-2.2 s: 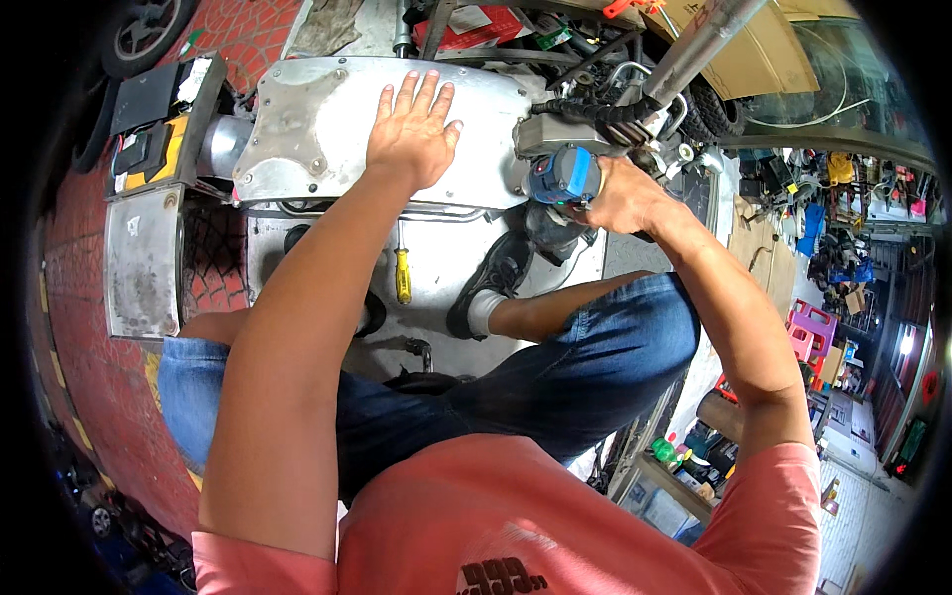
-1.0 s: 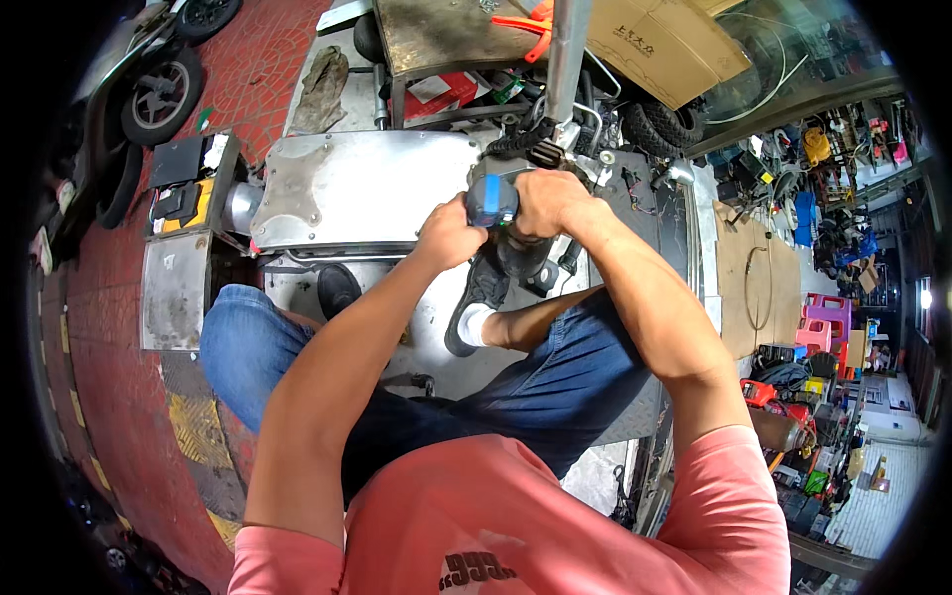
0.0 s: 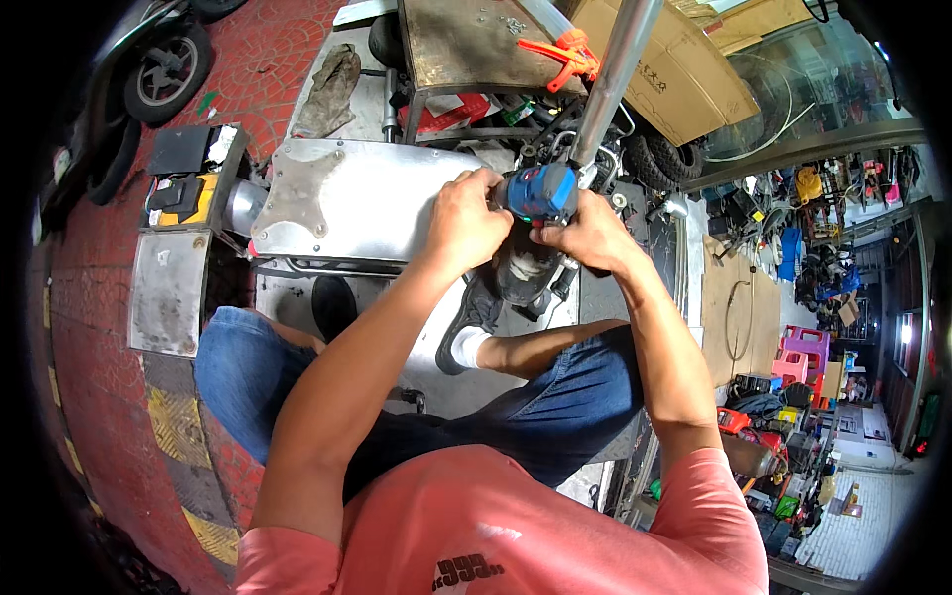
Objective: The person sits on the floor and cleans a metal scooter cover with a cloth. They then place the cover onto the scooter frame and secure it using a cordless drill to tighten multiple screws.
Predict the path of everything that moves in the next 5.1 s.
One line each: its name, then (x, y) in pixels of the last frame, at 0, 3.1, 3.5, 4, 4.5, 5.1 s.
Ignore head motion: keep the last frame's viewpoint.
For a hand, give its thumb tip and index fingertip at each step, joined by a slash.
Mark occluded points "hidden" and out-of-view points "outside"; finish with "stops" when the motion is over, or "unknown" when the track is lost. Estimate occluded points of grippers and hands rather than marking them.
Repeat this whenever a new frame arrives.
blue cordless drill: (541, 196) (523, 212) (525, 216) (519, 217) (518, 218) (503, 176)
left hand: (498, 210)/(495, 184) (494, 240)/(533, 184) (491, 241)/(531, 187) (487, 245)/(522, 190) unknown
right hand: (538, 233)/(542, 216) (490, 264)/(488, 224) (490, 265)/(492, 232) (484, 269)/(487, 240) (486, 268)/(485, 235) (468, 221)/(480, 192)

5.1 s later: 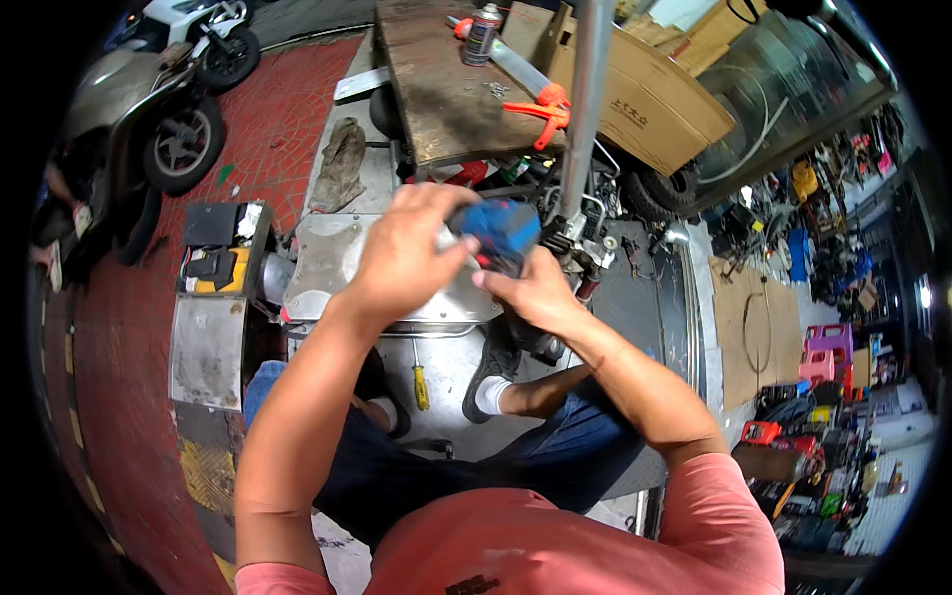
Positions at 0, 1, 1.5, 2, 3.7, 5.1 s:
blue cordless drill: (498, 238) (464, 200) (460, 199) (462, 202) (478, 205) (479, 202)
left hand: (461, 245)/(466, 205) (467, 223)/(458, 228) (462, 221)/(447, 230) (460, 228)/(445, 234) (446, 228)/(445, 227) (460, 231)/(454, 231)
right hand: (474, 281)/(482, 253) (579, 166)/(578, 167) (579, 170)/(579, 173) (582, 167)/(579, 172) (583, 141)/(552, 164) (582, 142)/(549, 165)

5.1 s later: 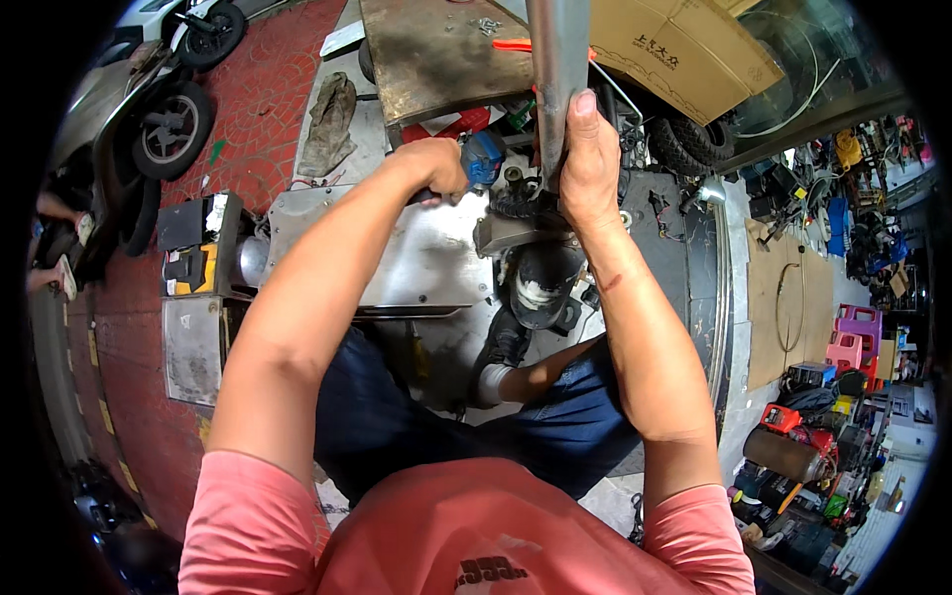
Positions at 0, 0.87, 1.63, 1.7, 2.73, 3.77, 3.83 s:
blue cordless drill: (474, 161) (434, 142) (257, 183) (253, 186) (259, 181) stops
left hand: (452, 195)/(446, 195) (442, 176)/(424, 175) (274, 208)/(267, 210) (273, 209)/(268, 209) (271, 212)/(269, 217) stops
right hand: (585, 92)/(547, 119) (582, 99)/(544, 117) (627, 89)/(572, 94) (626, 89)/(573, 92) (630, 88)/(563, 102) (622, 86)/(564, 96) (621, 87)/(566, 99)

